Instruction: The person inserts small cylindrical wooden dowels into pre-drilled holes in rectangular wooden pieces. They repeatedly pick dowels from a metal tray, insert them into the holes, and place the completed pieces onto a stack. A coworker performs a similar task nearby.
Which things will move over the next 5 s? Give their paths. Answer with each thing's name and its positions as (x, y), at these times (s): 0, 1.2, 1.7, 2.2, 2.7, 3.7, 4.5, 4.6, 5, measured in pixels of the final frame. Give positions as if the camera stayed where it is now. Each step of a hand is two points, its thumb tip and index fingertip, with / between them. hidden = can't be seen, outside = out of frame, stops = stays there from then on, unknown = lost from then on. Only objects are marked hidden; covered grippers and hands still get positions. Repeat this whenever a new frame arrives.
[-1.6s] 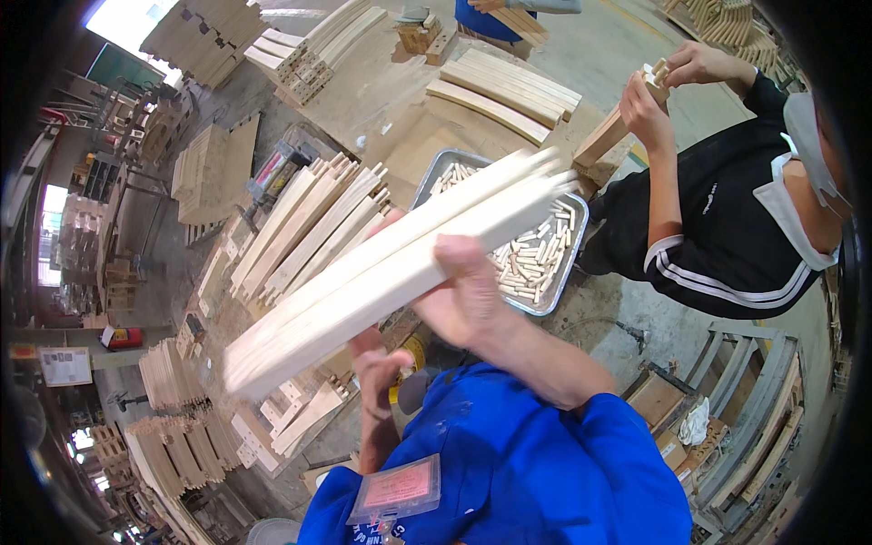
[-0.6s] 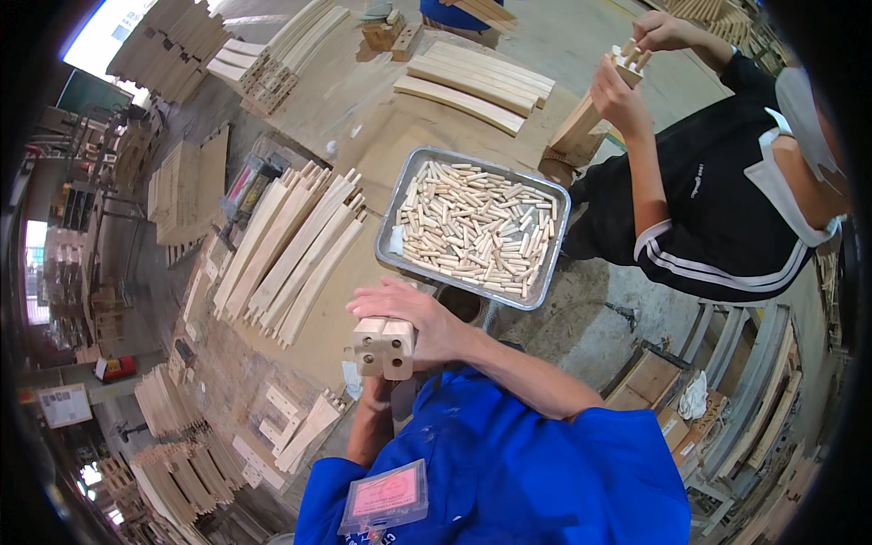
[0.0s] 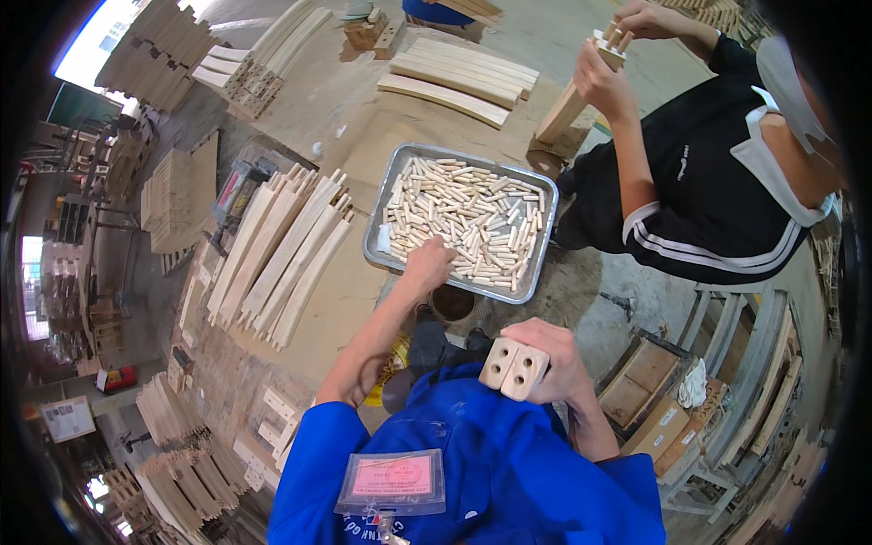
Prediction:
pair of curved wooden rails with drilled ends: (518, 369) (515, 325) (501, 309) (503, 304) (504, 310) (519, 305) (504, 325) (501, 316) (520, 300)
small wooden dowel: hidden (470, 309) (466, 281) (476, 275) (475, 284) (499, 276) hidden hidden hidden
small wooden dowel: hidden hidden hidden hidden hidden (468, 255) (446, 259) (444, 259) hidden
left hand: (453, 265)/(448, 258) (462, 318)/(445, 313) (460, 290)/(454, 279) (462, 284)/(466, 278) (471, 299)/(470, 293) (466, 264)/(469, 252) (473, 304)/(476, 294) (467, 265)/(469, 259) (436, 224)/(433, 219)
right hand: (505, 376)/(506, 334) (501, 337)/(497, 304) (489, 328)/(487, 294) (491, 319)/(495, 279) (492, 319)/(497, 289) (504, 318)/(512, 287) (491, 334)/(490, 310) (495, 327)/(495, 302) (502, 313)/(506, 287)

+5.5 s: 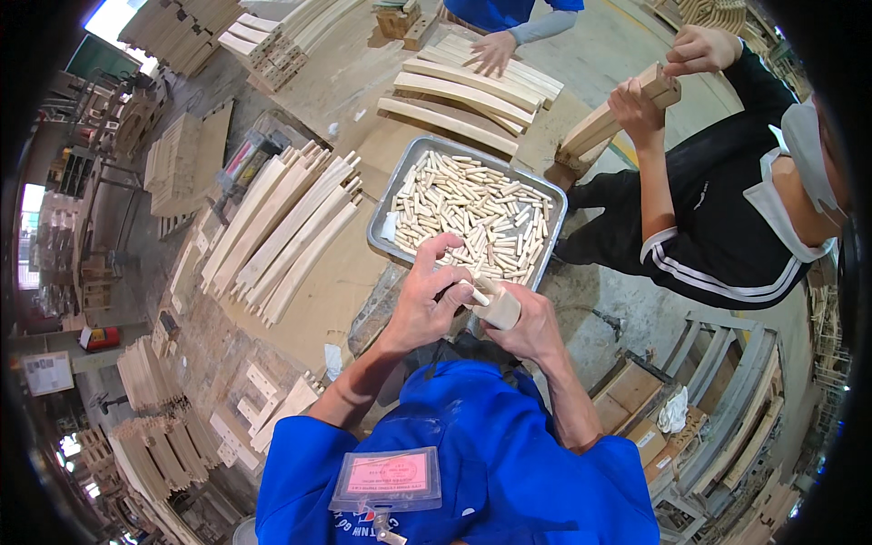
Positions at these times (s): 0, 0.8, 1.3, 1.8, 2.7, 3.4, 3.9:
pair of curved wooden rails with drilled ends: (501, 309) (433, 287) (321, 278) (305, 386) (354, 225) (253, 190) (240, 205)
pair of curved wooden rails with drilled ends: hidden (454, 87) (454, 87) (454, 87) (454, 87) (447, 82) (417, 80)
left hand: (472, 292)/(471, 282) (397, 277)/(389, 254) (353, 347)/(314, 330) (352, 339)/(305, 323) (361, 264)/(336, 243) (245, 208)/(236, 196) (242, 249)/(237, 240)
right hand: (488, 324)/(495, 288) (416, 303)/(422, 260) (316, 209)/(311, 205) (387, 281)/(341, 320) (494, 280)/(481, 286) (461, 114)/(459, 73) (447, 116)/(454, 91)

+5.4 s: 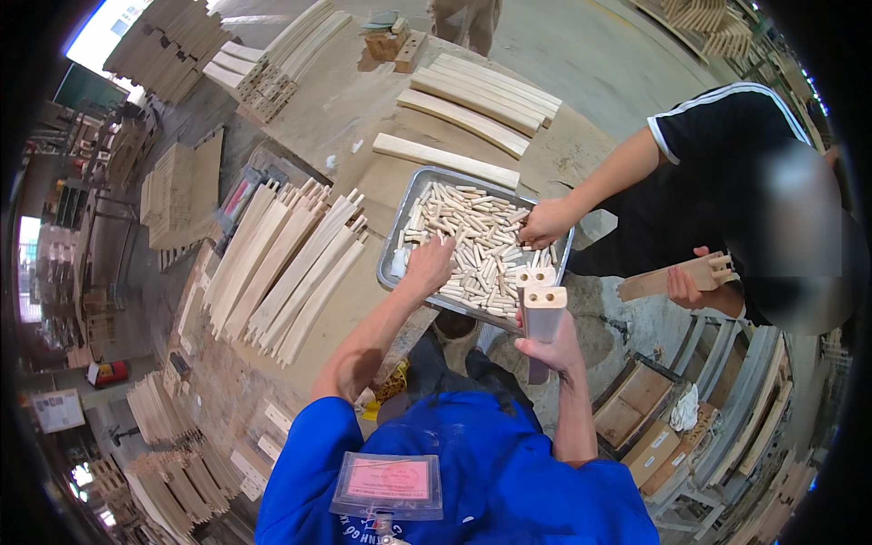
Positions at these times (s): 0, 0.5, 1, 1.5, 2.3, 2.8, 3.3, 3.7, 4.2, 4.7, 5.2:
pair of curved wooden rails with drilled ends: (542, 311) (520, 318) (538, 345) (540, 354) (538, 352) (543, 355) (537, 346) (540, 345) (565, 347) (561, 358) (547, 360)
small wooden dowel: hidden (426, 247) (489, 302) (481, 297) (481, 322) (494, 326) (484, 322) (473, 326) (503, 321) (527, 317) (493, 339)
left hand: (451, 259)/(446, 244) (432, 231)/(439, 231) (478, 303)/(481, 291) (474, 305)/(475, 296) (494, 325)/(501, 317) (498, 332)/(495, 325) (495, 329)/(490, 324) (471, 322)/(469, 321) (474, 318)/(462, 313) (496, 311)/(499, 299) (486, 342)/(491, 334)
right hand: (516, 342)/(522, 305) (509, 344)/(511, 299) (520, 364)/(521, 322) (525, 367)/(526, 328) (530, 373)/(531, 337) (528, 375)/(528, 341) (524, 375)/(523, 340) (524, 375)/(522, 344) (554, 371)/(556, 344) (544, 380)/(545, 350) (534, 382)/(530, 349)

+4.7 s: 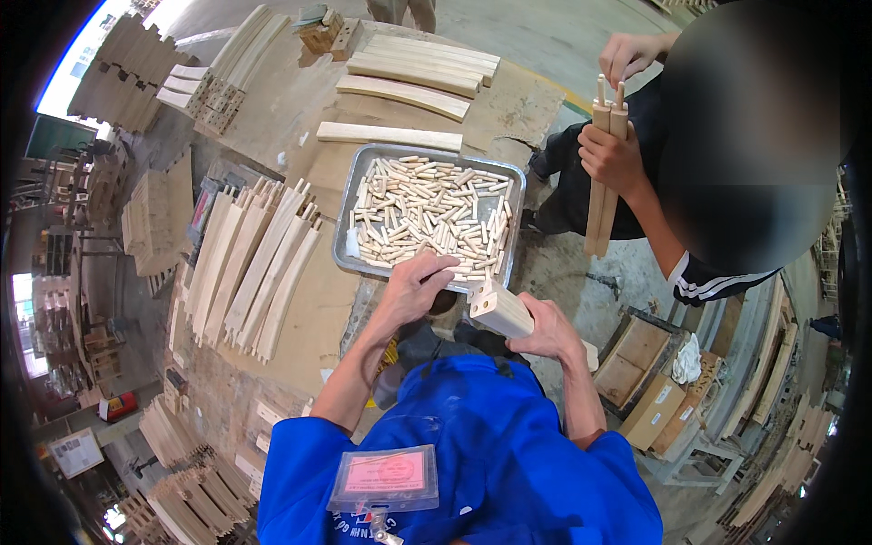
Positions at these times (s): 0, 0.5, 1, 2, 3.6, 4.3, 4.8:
pair of curved wooden rails with drilled ends: (510, 315) (496, 322) (494, 329) (487, 315) (494, 300) (486, 284) (489, 293)
small wooden dowel: (488, 279) (451, 306) (444, 303) (454, 291) (453, 275) hidden hidden
left hand: (450, 276)/(453, 264) (435, 307)/(441, 299) (430, 282)/(432, 279) (438, 297)/(434, 292) (438, 285)/(438, 282) (396, 239)/(392, 235) (439, 291)/(440, 281)
right hand: (513, 343)/(513, 312) (500, 346)/(493, 311) (495, 351)/(494, 321) (491, 343)/(490, 306) (491, 315)/(493, 286) (479, 309)/(490, 274) (483, 318)/(491, 282)

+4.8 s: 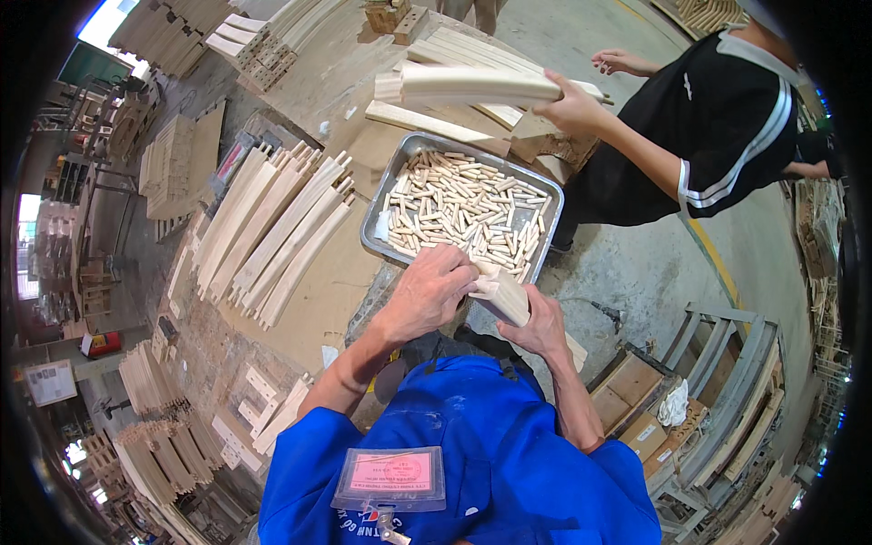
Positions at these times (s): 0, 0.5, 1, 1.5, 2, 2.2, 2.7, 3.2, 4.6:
pair of curved wooden rails with drilled ends: (511, 301) (502, 324) (495, 324) (502, 324) (507, 340) (506, 344) (557, 327) (549, 329) (517, 304)
left hand: (470, 289)/(474, 279) (458, 311)/(459, 303) (457, 314)/(458, 302) (466, 316)/(462, 297) (460, 329)/(461, 324) (454, 331)/(456, 327) (424, 309)/(424, 305) (471, 264)/(456, 262) (489, 289)/(484, 276)
right hand: (501, 324)/(514, 291) (500, 351)/(506, 318) (495, 358)/(500, 322) (503, 361)/(504, 324) (508, 368)/(511, 338) (509, 368)/(512, 340) (551, 360)/(556, 327) (542, 357)/(548, 324) (507, 327)/(517, 291)

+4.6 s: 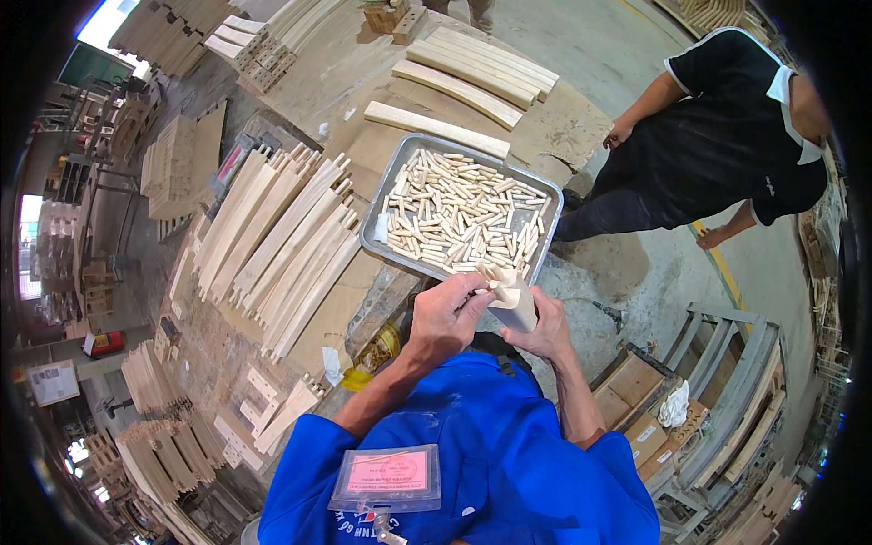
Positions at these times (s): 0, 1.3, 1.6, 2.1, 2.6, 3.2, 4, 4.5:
pair of curved wooden rails with drilled ends: (515, 307) (299, 375) (307, 377) (395, 314) (565, 321) (522, 328) (505, 328) (513, 314)
left hand: (486, 293)/(481, 280) (347, 331)/(297, 314) (374, 309)/(324, 295) (412, 314)/(393, 280) (452, 213)/(451, 200) (489, 278)/(494, 275) (486, 288)/(486, 280) (453, 233)/(447, 231)
right hand: (504, 330)/(515, 294) (375, 299)/(341, 322) (487, 288)/(475, 295) (416, 359)/(433, 260) (535, 347)/(560, 298) (516, 352)/(520, 301) (505, 353)/(501, 305) (511, 342)/(508, 297)

